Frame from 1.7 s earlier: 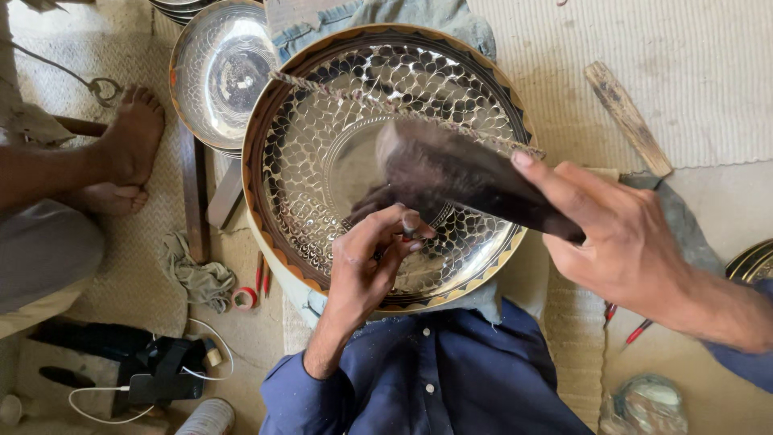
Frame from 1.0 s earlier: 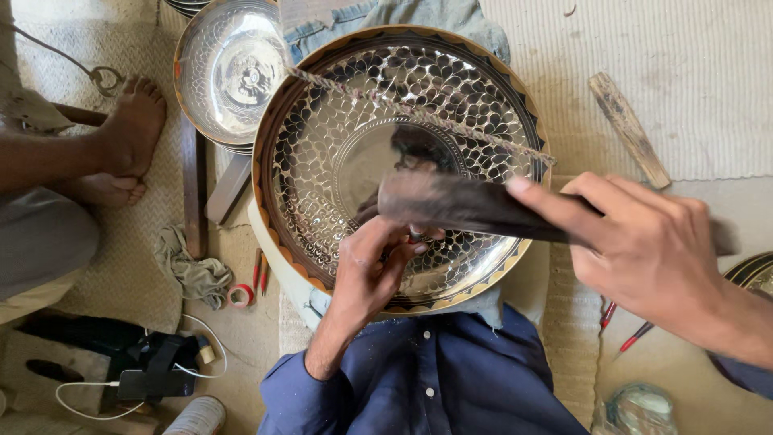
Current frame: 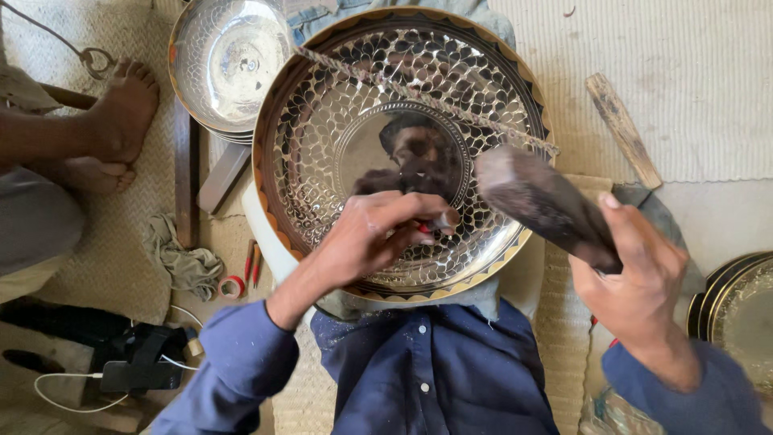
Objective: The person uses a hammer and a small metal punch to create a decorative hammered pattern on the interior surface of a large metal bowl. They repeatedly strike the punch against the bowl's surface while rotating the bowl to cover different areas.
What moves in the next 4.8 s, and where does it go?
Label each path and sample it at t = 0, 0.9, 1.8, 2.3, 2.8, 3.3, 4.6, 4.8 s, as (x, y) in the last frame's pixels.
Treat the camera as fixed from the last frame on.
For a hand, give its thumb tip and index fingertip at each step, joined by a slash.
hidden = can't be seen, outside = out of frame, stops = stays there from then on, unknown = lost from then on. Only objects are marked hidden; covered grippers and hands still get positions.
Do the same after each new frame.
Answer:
dark wooden mallet stick: (556, 214) (562, 206) (541, 228) (536, 217) (594, 253) (687, 360) (599, 271) (596, 265)
small metal punch with red band: (435, 225) (441, 224) (439, 227) (439, 217) (450, 250) (451, 275) stops
left hand: (422, 235)/(445, 207) (424, 234)/(449, 210) (420, 234)/(453, 210) (430, 225)/(454, 199) (438, 276)/(472, 236) (433, 291)/(478, 265) stops
right hand: (581, 231)/(609, 186) (567, 251)/(583, 196) (590, 253)/(583, 193) (577, 248)/(577, 200) (523, 288)/(548, 276) (589, 328)/(690, 319) (582, 301)/(598, 259) (583, 306)/(597, 255)

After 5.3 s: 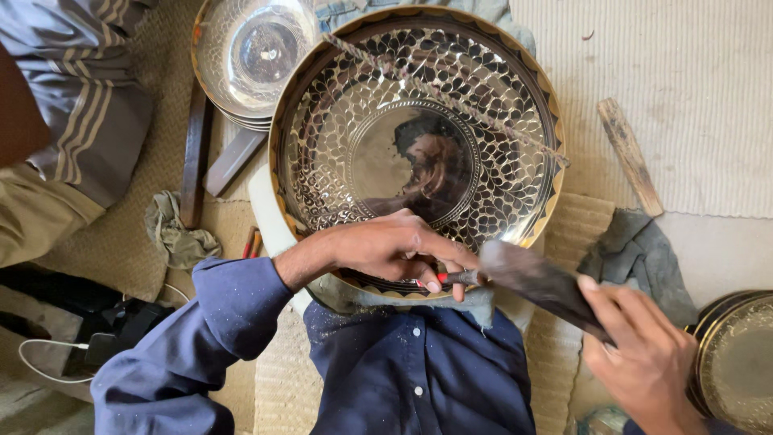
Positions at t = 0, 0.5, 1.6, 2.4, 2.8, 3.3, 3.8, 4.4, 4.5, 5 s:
dark wooden mallet stick: (562, 296) (641, 285) (542, 266) (584, 248) (576, 253) (543, 259) (581, 230) (560, 242) (547, 257) (582, 242)
small metal punch with red band: (457, 278) (462, 266) (451, 260) (458, 259) (460, 257) (453, 253) (460, 252) (458, 253) (449, 255) (460, 253)
left hand: (432, 284)/(486, 273) (431, 272)/(486, 258) (451, 280)/(474, 255) (445, 276)/(483, 247) (447, 276)/(473, 250) (452, 272)/(476, 235) stops
right hand: (588, 323)/(605, 276) (581, 316)/(630, 273) (566, 297)/(578, 244) (575, 297)/(578, 241) (577, 294)/(575, 240) (574, 287)/(584, 237) (564, 280)/(593, 226) (573, 281)/(594, 219) (577, 279)/(588, 224) (582, 282)/(603, 220)

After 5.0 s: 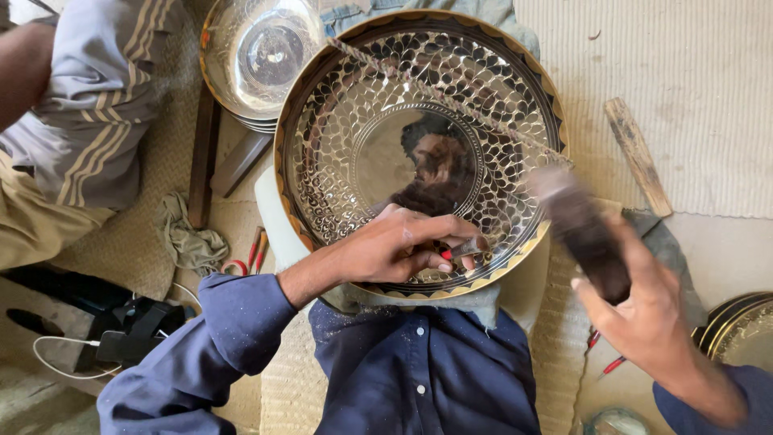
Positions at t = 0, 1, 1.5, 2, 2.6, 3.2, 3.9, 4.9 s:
dark wooden mallet stick: (583, 238) (594, 236) (540, 241) (578, 220) (594, 219) (533, 236) (534, 249) (597, 230)
left hand: (448, 268)/(476, 237) (452, 265)/(474, 228) (450, 267)/(475, 234) (450, 265)/(478, 231) (452, 264)/(482, 230) (454, 256)/(476, 226) (451, 263)/(484, 234) (451, 258)/(489, 229)
right hand: (584, 278)/(604, 216) (592, 267)/(650, 218) (566, 273)/(577, 218) (574, 271)/(576, 218) (589, 269)/(597, 214) (582, 273)/(578, 230) (569, 270)/(580, 224) (582, 277)/(592, 228)

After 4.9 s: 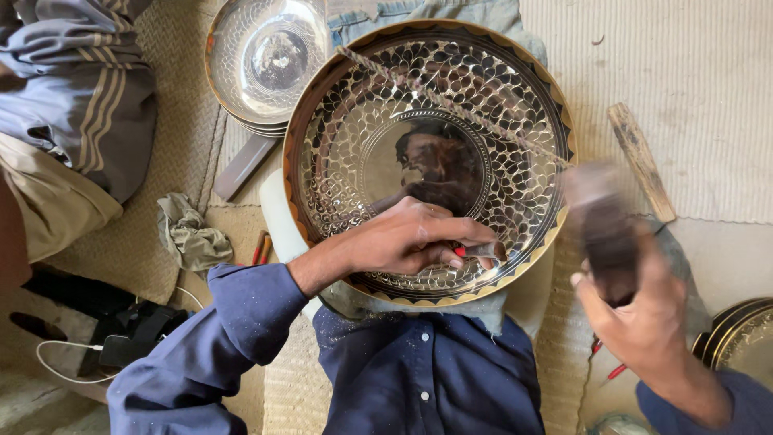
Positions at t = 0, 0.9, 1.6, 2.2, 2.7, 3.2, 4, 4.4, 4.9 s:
dark wooden mallet stick: (604, 236) (596, 241) (678, 338) (554, 256) (619, 242) (552, 260) (580, 243) (555, 253) (603, 248)
small metal punch with red band: (477, 250) (473, 239) (478, 249) (477, 251) (481, 251) (471, 249) (482, 228) (475, 243) (485, 246)
left hand: (457, 263)/(496, 234) (459, 256)/(484, 225) (464, 262)/(499, 237) (462, 263)/(497, 242) (463, 267)/(500, 243) (465, 264)/(499, 240) (470, 250)/(499, 219) (464, 255)/(504, 230) (466, 259)/(504, 235)
right hand: (589, 283)/(599, 234) (595, 276)/(596, 232) (584, 301)/(701, 298) (585, 293)/(608, 242) (587, 289)/(627, 235) (596, 285)/(614, 237) (596, 276)/(633, 238) (591, 280)/(609, 253) (594, 284)/(632, 226)

